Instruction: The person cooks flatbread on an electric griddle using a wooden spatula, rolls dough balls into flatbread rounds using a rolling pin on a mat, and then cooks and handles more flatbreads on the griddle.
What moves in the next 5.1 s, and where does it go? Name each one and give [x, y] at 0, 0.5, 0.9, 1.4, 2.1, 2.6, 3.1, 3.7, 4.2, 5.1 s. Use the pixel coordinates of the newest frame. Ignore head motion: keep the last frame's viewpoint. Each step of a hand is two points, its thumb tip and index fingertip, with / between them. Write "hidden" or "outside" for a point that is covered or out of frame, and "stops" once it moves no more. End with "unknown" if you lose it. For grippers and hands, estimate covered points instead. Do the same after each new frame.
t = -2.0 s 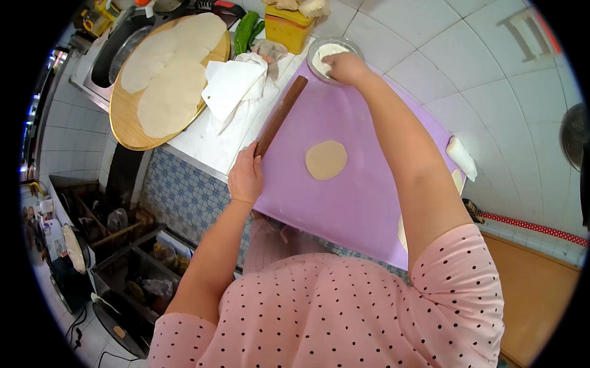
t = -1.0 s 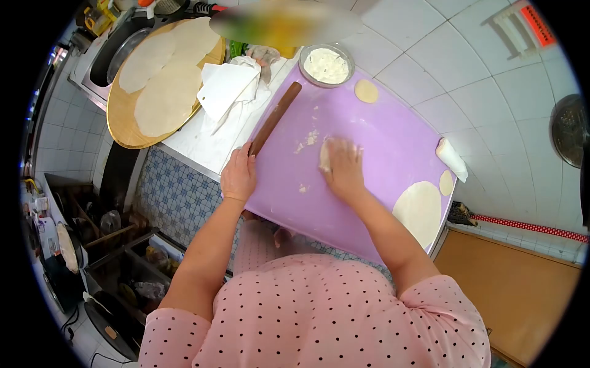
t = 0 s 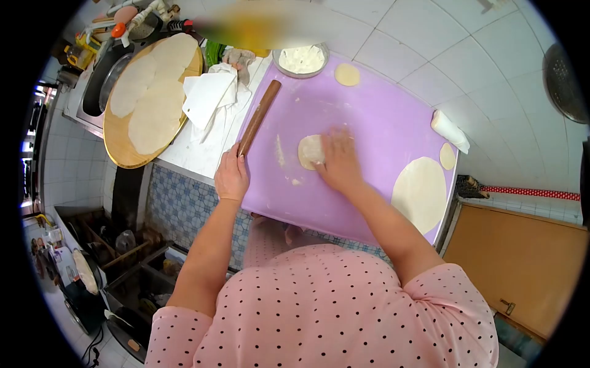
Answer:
wooden rolling pin: [258, 118] [292, 148] [311, 147] [313, 138] [319, 168] [314, 189] [324, 160] [324, 167] [331, 143] [311, 194]
left hand: [241, 156]/[237, 143] [265, 174]/[265, 156] [292, 136]/[285, 110] [294, 123]/[281, 96] [298, 177]/[292, 147] [288, 196]/[293, 183] [302, 156]/[297, 125] [304, 170]/[299, 139] [318, 141]/[316, 110] [279, 205]/[284, 189]
right hand: [315, 164]/[320, 136] [336, 177]/[347, 151] [333, 132]/[347, 109] [334, 124]/[350, 101] [345, 179]/[350, 153] [333, 162]/[330, 148] [344, 157]/[358, 128] [343, 178]/[356, 148] [353, 149]/[369, 124] [333, 148]/[339, 131]

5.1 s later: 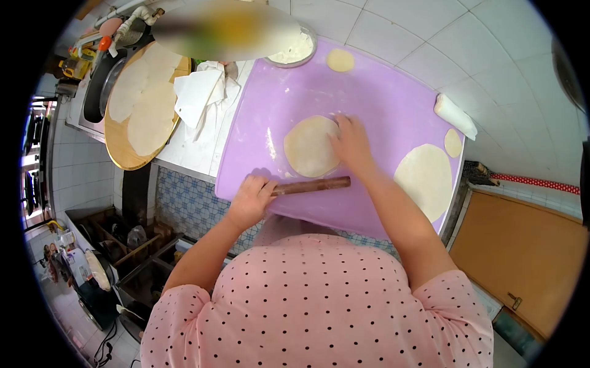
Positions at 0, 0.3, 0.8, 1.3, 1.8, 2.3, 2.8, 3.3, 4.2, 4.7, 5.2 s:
wooden rolling pin: [303, 187] [302, 195] [318, 174] [320, 168] [317, 169] [324, 159] [292, 172] [257, 128] stops
flat dough round: [313, 146] [310, 152] [328, 152] [329, 152] [328, 151] [329, 150] [325, 151] [323, 153] [339, 130] [332, 144] [337, 142]
left hand: [272, 199]/[275, 183] [272, 205]/[275, 189] [293, 183]/[296, 163] [301, 163]/[302, 131] [302, 170]/[300, 132] [306, 161]/[304, 129] [260, 181]/[262, 169] [245, 167]/[239, 153] stops
right hand: [326, 138]/[333, 120] [319, 140]/[321, 129] [352, 160]/[363, 136] [339, 182]/[356, 153] [333, 192]/[350, 160] [340, 176]/[356, 145] [346, 142]/[352, 131] [335, 145]/[338, 144] [325, 129]/[335, 101] [307, 161]/[310, 129] [295, 149]/[306, 118]

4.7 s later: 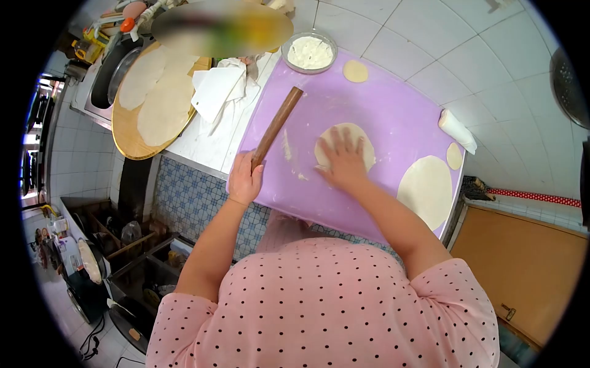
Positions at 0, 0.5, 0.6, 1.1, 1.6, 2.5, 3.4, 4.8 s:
right hand: [320, 164]/[325, 134] [309, 152]/[322, 123] [322, 165]/[333, 135] [317, 172]/[327, 141] [318, 175]/[325, 143] [310, 164]/[323, 129] [322, 139]/[337, 109] [310, 67]/[311, 69]

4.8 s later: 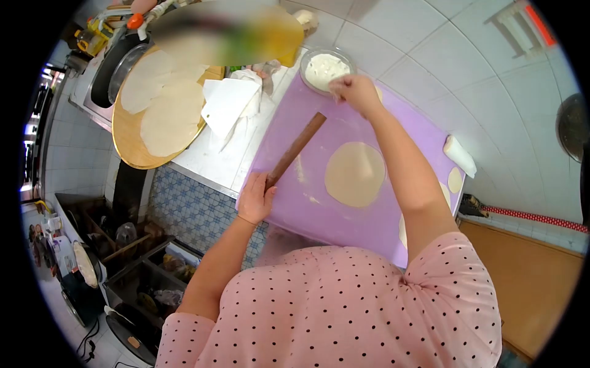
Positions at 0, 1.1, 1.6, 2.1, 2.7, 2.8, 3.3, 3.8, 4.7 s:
wooden rolling pin: [294, 152] [328, 170] [357, 187] [354, 179] [339, 204] [341, 204] [359, 172] [374, 152] [353, 162]
flat dough round: [355, 174] [358, 177] [360, 177] [363, 169] [353, 192] [354, 191] [368, 176] [384, 151] [356, 162]
left hand: [274, 188]/[269, 172] [300, 194]/[300, 180] [327, 192]/[336, 179] [334, 187]/[348, 169] [335, 214]/[346, 200] [342, 224]/[352, 206] [361, 190]/[370, 164] [363, 165]/[372, 133] [332, 182]/[333, 166]
right hand: [330, 90]/[330, 91] [366, 199]/[378, 181] [357, 201]/[354, 205] [367, 187]/[370, 172] [348, 217]/[351, 204] [349, 215]/[352, 203] [354, 193]/[377, 171] [379, 176]/[397, 159] [374, 170]/[381, 166]

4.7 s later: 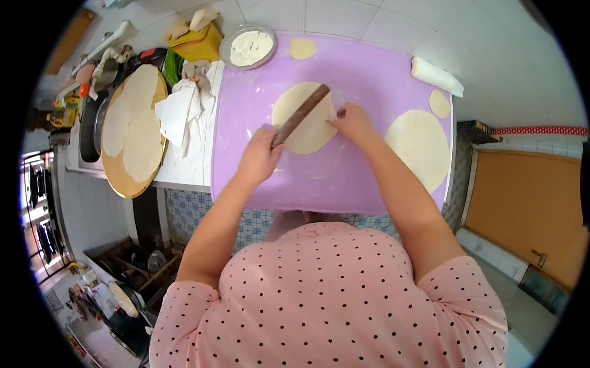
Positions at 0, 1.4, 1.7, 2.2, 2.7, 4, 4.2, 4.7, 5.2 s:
wooden rolling pin: [297, 120] [300, 174] [302, 167] [302, 150] [310, 113] [314, 155] [311, 157] [306, 175] [304, 187]
flat dough round: [304, 119] [302, 156] [304, 152] [306, 150] [310, 113] [305, 145] [305, 140] [303, 156] [305, 163]
left hand: [281, 146]/[277, 131] [300, 189]/[303, 168] [309, 181]/[307, 154] [308, 150]/[306, 121] [294, 112]/[285, 83] [290, 177]/[289, 160] [289, 178]/[290, 156] [288, 187]/[295, 171] [306, 194]/[313, 177]
right hand: [331, 120]/[340, 113] [322, 181]/[314, 167] [309, 187]/[310, 157] [306, 157]/[320, 123] [323, 116]/[335, 87] [332, 159]/[332, 164] [332, 146]/[327, 148] [326, 176]/[316, 164] [325, 191]/[320, 177]

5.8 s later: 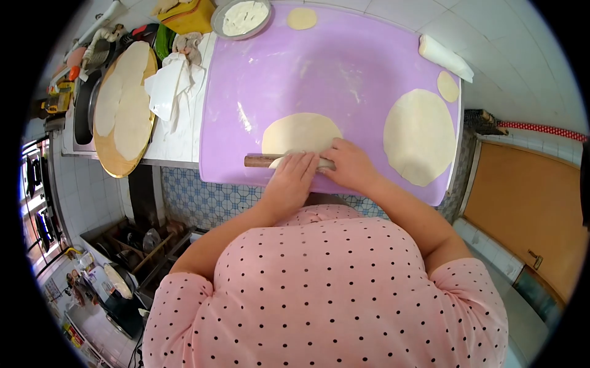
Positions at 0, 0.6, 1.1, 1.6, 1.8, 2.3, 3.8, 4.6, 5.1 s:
wooden rolling pin: [298, 162] [300, 132] [302, 109] [299, 118] [295, 132] [274, 103] [308, 167] [307, 138] [308, 108]
flat dough round: [301, 139] [304, 125] [306, 109] [302, 92] [300, 102] [300, 106] [306, 141] [309, 125] [310, 107]
left hand: [311, 182]/[316, 157] [309, 153]/[308, 118] [302, 112]/[294, 75] [263, 123]/[265, 99] [258, 139]/[263, 121] [257, 147]/[252, 133] [298, 174]/[302, 155] [314, 164]/[311, 129] [297, 109]/[287, 73]
right hand: [324, 168]/[323, 153] [308, 155]/[322, 115] [321, 117]/[336, 86] [352, 111]/[350, 97] [349, 87]/[348, 83] [336, 93]/[343, 92] [326, 172]/[322, 159] [317, 158]/[324, 119] [327, 111]/[338, 77]

